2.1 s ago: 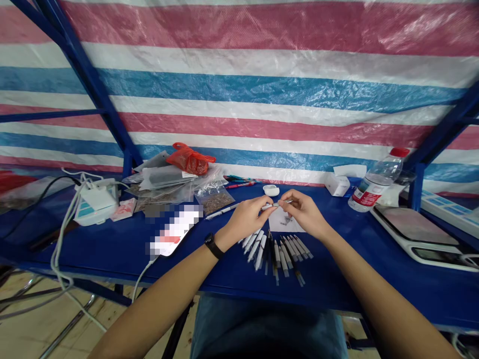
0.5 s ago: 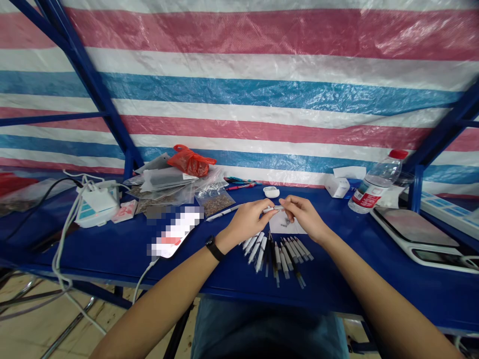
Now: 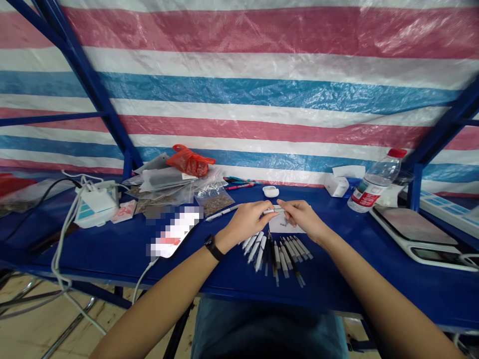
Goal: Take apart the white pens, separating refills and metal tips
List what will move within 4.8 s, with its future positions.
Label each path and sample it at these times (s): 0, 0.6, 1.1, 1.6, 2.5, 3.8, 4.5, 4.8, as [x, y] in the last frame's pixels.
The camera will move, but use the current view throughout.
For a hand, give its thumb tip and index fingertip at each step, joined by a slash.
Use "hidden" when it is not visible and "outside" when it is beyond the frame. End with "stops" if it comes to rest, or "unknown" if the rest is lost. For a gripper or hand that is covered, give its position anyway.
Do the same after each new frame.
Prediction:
white pen: [272, 211] [271, 213] [272, 215] [273, 217] [240, 202] [228, 203] [226, 227] [228, 221]
left hand: [274, 212]/[270, 217] [274, 213]/[270, 219] [276, 218]/[273, 218] [277, 219]/[270, 218] [242, 203]/[240, 203] [228, 204]/[230, 203] [244, 221]/[241, 225] [238, 223]/[238, 223]
right hand: [274, 197]/[288, 219] [272, 200]/[286, 218] [271, 203]/[287, 222] [270, 201]/[288, 224] [273, 207]/[286, 217] [280, 218]/[283, 221] [283, 225]/[283, 229] [282, 223]/[281, 226]

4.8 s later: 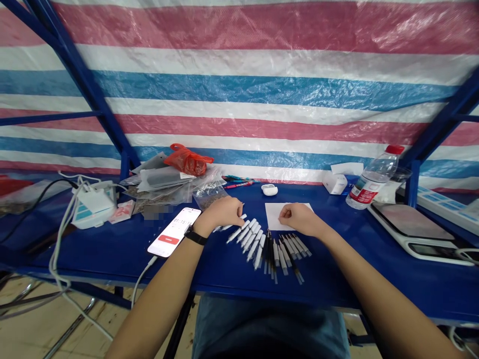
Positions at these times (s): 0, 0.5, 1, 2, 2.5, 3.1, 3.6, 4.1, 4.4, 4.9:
white pen barrel: [237, 220] [230, 181] [234, 179] [265, 210] stops
gray-white pen front section: [302, 244] [302, 244] [302, 244] [302, 244] [302, 244] [298, 228] [282, 211] hidden hidden hidden
left hand: [237, 222]/[237, 222] [237, 182]/[235, 181] [239, 180]/[239, 185] [266, 211]/[272, 212] [263, 213]/[261, 216] stops
right hand: [280, 221]/[280, 224] [283, 209]/[280, 207] [282, 205]/[280, 207] [270, 206]/[276, 206] [294, 239]/[303, 237] [294, 225]/[294, 224] [278, 215]/[279, 217] [267, 234]/[271, 237] [263, 232]/[271, 236] [263, 232]/[269, 237]

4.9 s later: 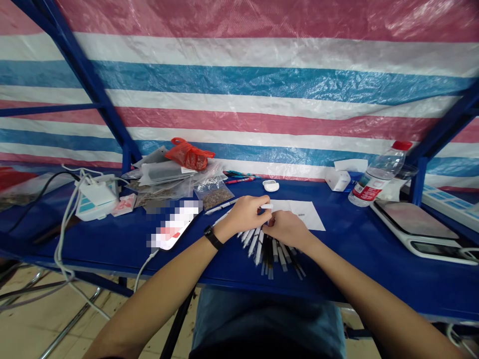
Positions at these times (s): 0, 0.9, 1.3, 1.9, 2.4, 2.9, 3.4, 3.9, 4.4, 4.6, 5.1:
black pen refill: hidden hidden hidden [280, 228] [285, 197] [289, 194] [285, 193] [276, 193] [267, 186] [268, 186] [282, 196]
left hand: [265, 210]/[262, 215] [265, 210]/[263, 215] [266, 210]/[262, 214] [265, 211]/[262, 215] [267, 210]/[261, 215] [269, 208]/[259, 213] [271, 205]/[259, 210] [271, 204]/[260, 209] [273, 198]/[265, 205] [275, 199]/[266, 207] [279, 200]/[260, 222]
right hand: [263, 227]/[270, 233] [284, 240]/[284, 238] [287, 242]/[287, 245] [281, 234]/[284, 234] [288, 192]/[295, 198] [292, 190]/[299, 195] [286, 191]/[291, 194] [269, 203]/[271, 201] [267, 200]/[270, 201] [270, 199]/[273, 203] [292, 186]/[296, 187]

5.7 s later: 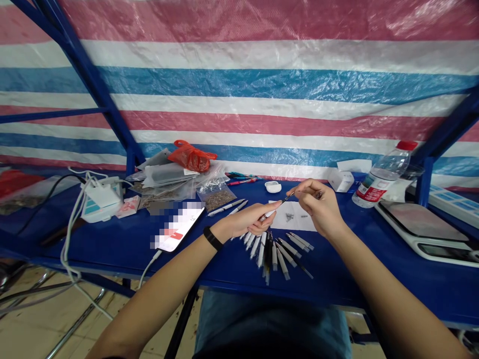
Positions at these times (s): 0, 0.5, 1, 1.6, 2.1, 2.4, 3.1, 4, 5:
gray-white pen front section: hidden hidden hidden hidden hidden hidden [300, 208] [316, 188] [306, 189]
right hand: [293, 194]/[297, 195] [292, 192]/[297, 195] [288, 195]/[295, 197] [282, 202]/[290, 204] [286, 195]/[291, 198] [288, 192]/[286, 188] [293, 203]/[285, 194] [315, 163]/[316, 191] [316, 167]/[306, 187]

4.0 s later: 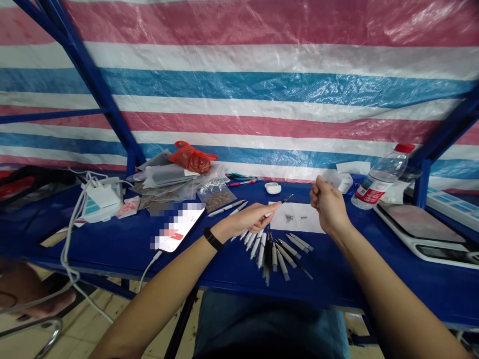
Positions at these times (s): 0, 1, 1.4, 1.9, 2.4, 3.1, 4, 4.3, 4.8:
white pen barrel: [267, 214] [268, 216] [271, 215] [270, 206] [273, 209] [272, 206] stops
gray-white pen front section: [316, 189] [306, 190] [291, 200] [286, 201] [288, 205] [284, 203] stops
left hand: [285, 204]/[261, 222] [287, 206]/[261, 224] [285, 205]/[272, 222] [283, 207]/[278, 214] [283, 210]/[280, 215] [279, 206]/[280, 209] [279, 205]/[279, 214] stops
right hand: [315, 165]/[316, 192] [316, 169]/[306, 188] [297, 182]/[285, 197] [288, 190]/[284, 205] [284, 187]/[300, 212] [282, 188]/[292, 208] [284, 187]/[294, 206] stops

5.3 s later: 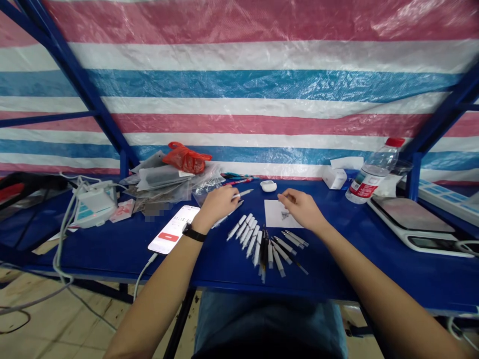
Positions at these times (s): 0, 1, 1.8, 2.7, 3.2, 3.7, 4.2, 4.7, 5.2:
white pen barrel: [236, 227] [236, 227] [239, 218] [258, 201] [261, 206] [263, 208] [263, 207] [261, 205] [256, 202]
left hand: [237, 197]/[237, 200] [246, 218]/[238, 219] [243, 213]/[241, 214] [260, 203]/[265, 204] [268, 214]/[268, 213] [268, 212]/[270, 216] [264, 210]/[267, 214] [262, 208]/[265, 211] [260, 204]/[262, 207]
right hand: [276, 195]/[282, 204] [284, 214]/[278, 217] [273, 204]/[272, 206] [266, 206]/[270, 203] [266, 205]/[271, 203] [267, 205]/[272, 203] [266, 206]/[271, 202] [267, 205]/[271, 204] [271, 236]/[262, 238]

